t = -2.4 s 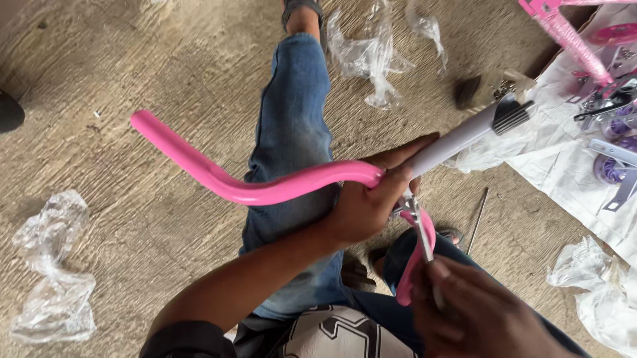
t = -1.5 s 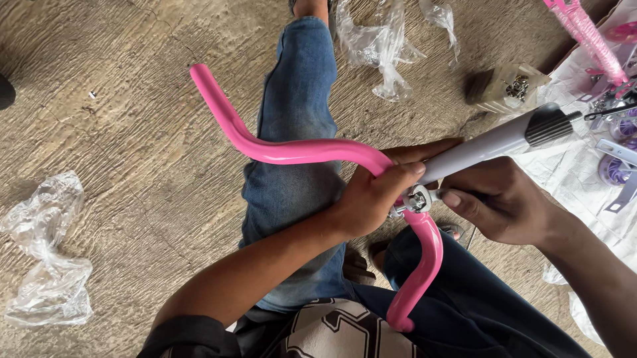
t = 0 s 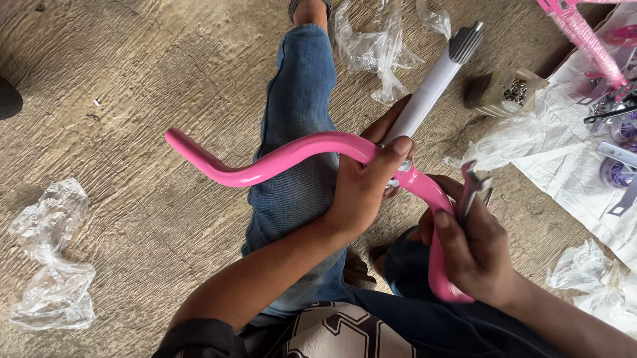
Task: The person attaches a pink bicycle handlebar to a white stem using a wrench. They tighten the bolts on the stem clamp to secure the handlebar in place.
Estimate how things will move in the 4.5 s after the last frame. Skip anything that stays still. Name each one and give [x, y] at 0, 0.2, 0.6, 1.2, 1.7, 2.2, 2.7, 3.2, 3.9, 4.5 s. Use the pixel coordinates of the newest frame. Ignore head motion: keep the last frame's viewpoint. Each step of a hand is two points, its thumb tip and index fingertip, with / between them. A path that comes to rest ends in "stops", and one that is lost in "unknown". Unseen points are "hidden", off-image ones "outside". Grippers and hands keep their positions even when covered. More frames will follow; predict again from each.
pink handlebar with white stem: [383, 161] [382, 160] [382, 163] [380, 157] [412, 204] [380, 220] [377, 219] [379, 219] [411, 171] [407, 154]
silver open-end wrench: [466, 199] [464, 200] [461, 189] [466, 186] [502, 182] [461, 196] [468, 203] [465, 206] [516, 185] [467, 173]
left hand: [405, 142]/[411, 103] [404, 140]/[410, 101] [407, 148]/[411, 105] [398, 136]/[409, 104] [457, 223]/[473, 124] [389, 177]/[373, 173] [388, 180]/[376, 177] [392, 181]/[381, 178] [427, 216]/[447, 86] [431, 171]/[408, 77]
right hand: [443, 216]/[432, 180] [442, 210]/[432, 175] [443, 207]/[420, 183] [440, 204]/[426, 173] [494, 202]/[446, 194] [447, 222]/[408, 214] [444, 225]/[410, 210] [442, 227]/[411, 213] [490, 196]/[459, 171] [473, 209]/[480, 155]

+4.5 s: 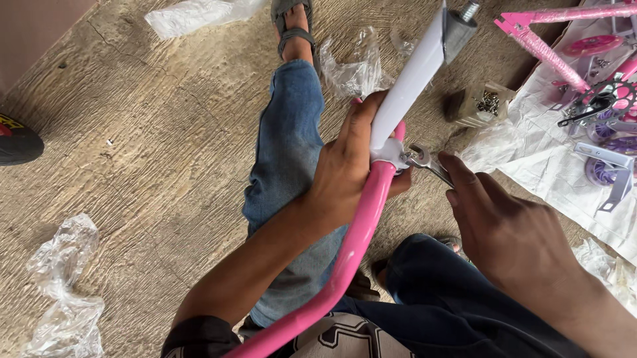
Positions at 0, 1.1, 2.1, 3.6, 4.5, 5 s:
pink handlebar with white stem: [385, 159] [402, 204] [392, 181] [394, 166] [408, 192] [414, 207]
silver open-end wrench: [440, 172] [445, 212] [475, 193] [445, 182] [459, 211] [479, 188]
left hand: [410, 174]/[376, 94] [411, 247]/[431, 196] [405, 217]/[417, 156] [422, 181]/[395, 113] [428, 219]/[436, 154] [423, 239]/[445, 191]
right hand: [449, 204]/[448, 155] [452, 195]/[456, 180] [460, 220]/[452, 184] [458, 211]/[454, 180] [480, 233]/[464, 209] [488, 203]/[485, 185]

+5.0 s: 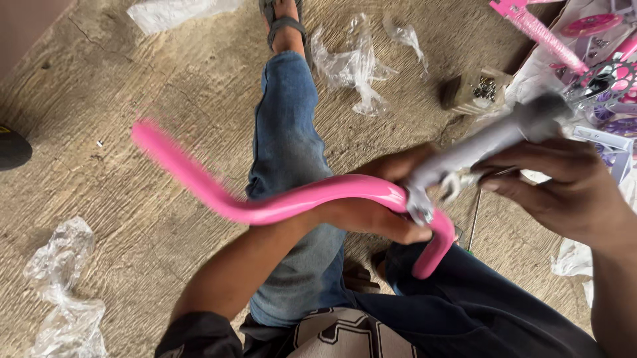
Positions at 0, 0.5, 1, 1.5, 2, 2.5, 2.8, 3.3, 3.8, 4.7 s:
pink handlebar with white stem: [410, 200] [390, 156] [412, 214] [394, 159] [396, 149] [400, 150] [397, 153] [400, 147] [401, 155] [434, 286]
silver open-end wrench: [476, 178] [451, 170] [451, 216] [461, 167] [470, 161] [476, 149] [479, 163] [491, 161] [492, 161] [505, 269]
left hand: [420, 233]/[441, 183] [414, 173]/[388, 110] [414, 249]/[444, 201] [425, 177]/[403, 107] [429, 165]/[402, 109] [424, 180]/[420, 123] [421, 179]/[421, 131] [428, 170]/[432, 116] [426, 180]/[422, 134] [431, 267]/[435, 293]
right hand: [485, 193]/[482, 174] [464, 189]/[471, 176] [474, 216]/[464, 194] [475, 183]/[478, 171] [476, 177]/[497, 163] [472, 187]/[459, 157] [457, 187]/[454, 158] [465, 189]/[464, 155] [472, 190]/[464, 159] [514, 311]/[495, 295]

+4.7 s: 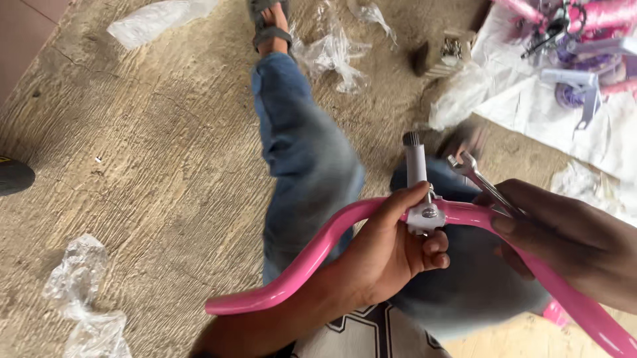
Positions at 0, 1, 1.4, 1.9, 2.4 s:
pink handlebar with white stem: [426, 213] [415, 224] [403, 220] stops
silver open-end wrench: [488, 189] [463, 213] [456, 218] [452, 211] [449, 207]
left hand: [417, 189]/[426, 213] [402, 208]/[419, 233] [360, 225]/[356, 185] [373, 211]/[375, 197] [375, 215]/[372, 199]
right hand: [501, 222]/[484, 215] [488, 248]/[462, 222] [467, 246]/[446, 239] [458, 237]/[439, 227] [452, 235]/[444, 234]

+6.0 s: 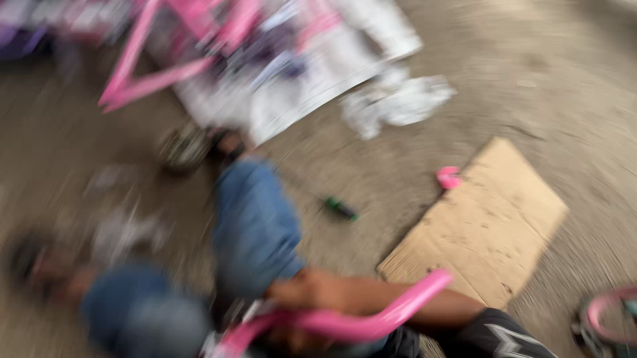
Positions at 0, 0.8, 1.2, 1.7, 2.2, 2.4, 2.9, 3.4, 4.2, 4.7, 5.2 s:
pink handlebar with white stem: [244, 333] [270, 330] [273, 329] [279, 328] [278, 329] [274, 330] [271, 333] [274, 330] [274, 333] [277, 326] [273, 330]
silver open-end wrench: hidden [322, 256] [314, 246] [320, 240] [339, 257] [328, 248] [323, 249] [324, 253] [323, 249] [321, 241] [318, 248]
left hand: [250, 332]/[226, 322] [272, 352]/[243, 337] [273, 353]/[246, 339] [276, 353]/[250, 339] [274, 353]/[250, 339] [269, 354]/[247, 338] [269, 355]/[247, 338] [273, 350]/[251, 335] [273, 353]/[248, 343] stops
right hand: [287, 326]/[287, 310] [320, 287]/[307, 262] [319, 281]/[310, 273] [324, 273]/[315, 269] [325, 282]/[322, 266] [323, 286]/[317, 275] [319, 286]/[314, 275] [316, 292]/[308, 273] [319, 284]/[313, 272] [322, 274]/[317, 269] [316, 279]/[315, 274]

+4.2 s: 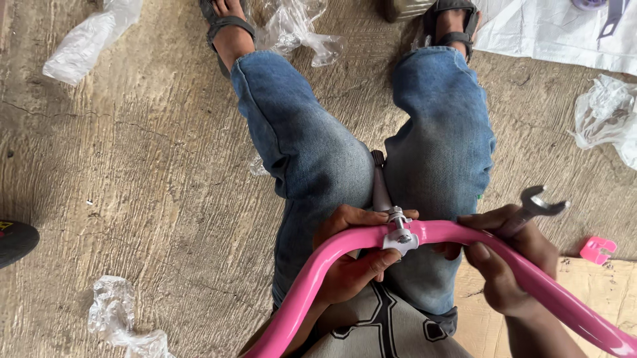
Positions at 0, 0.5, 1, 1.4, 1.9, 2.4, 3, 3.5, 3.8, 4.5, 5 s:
pink handlebar with white stem: [399, 237] [403, 233] [401, 234] [400, 237] [400, 235] [399, 213] [392, 211] [390, 214] [391, 219] [396, 247] [399, 256]
silver open-end wrench: [518, 221] [512, 209] [508, 214] [505, 218] [505, 214] [503, 193] [491, 196] [491, 200] [490, 205] [490, 242] [560, 210]
left hand: [392, 252]/[378, 223] [396, 250]/[382, 224] [398, 253]/[381, 224] [397, 255]/[382, 225] [397, 251]/[387, 209] [392, 217]/[410, 188] [379, 191]/[404, 190] [383, 191]/[403, 196] [380, 196]/[403, 200] [378, 226]/[406, 233] [386, 243]/[411, 243]
right hand: [479, 242]/[475, 226] [480, 234]/[473, 225] [476, 235]/[469, 228] [471, 238]/[463, 230] [472, 235]/[463, 226] [472, 218]/[461, 206] [462, 215]/[454, 206] [457, 219]/[449, 209] [458, 226]/[450, 213] [449, 276]/[465, 232] [553, 225]/[537, 209]

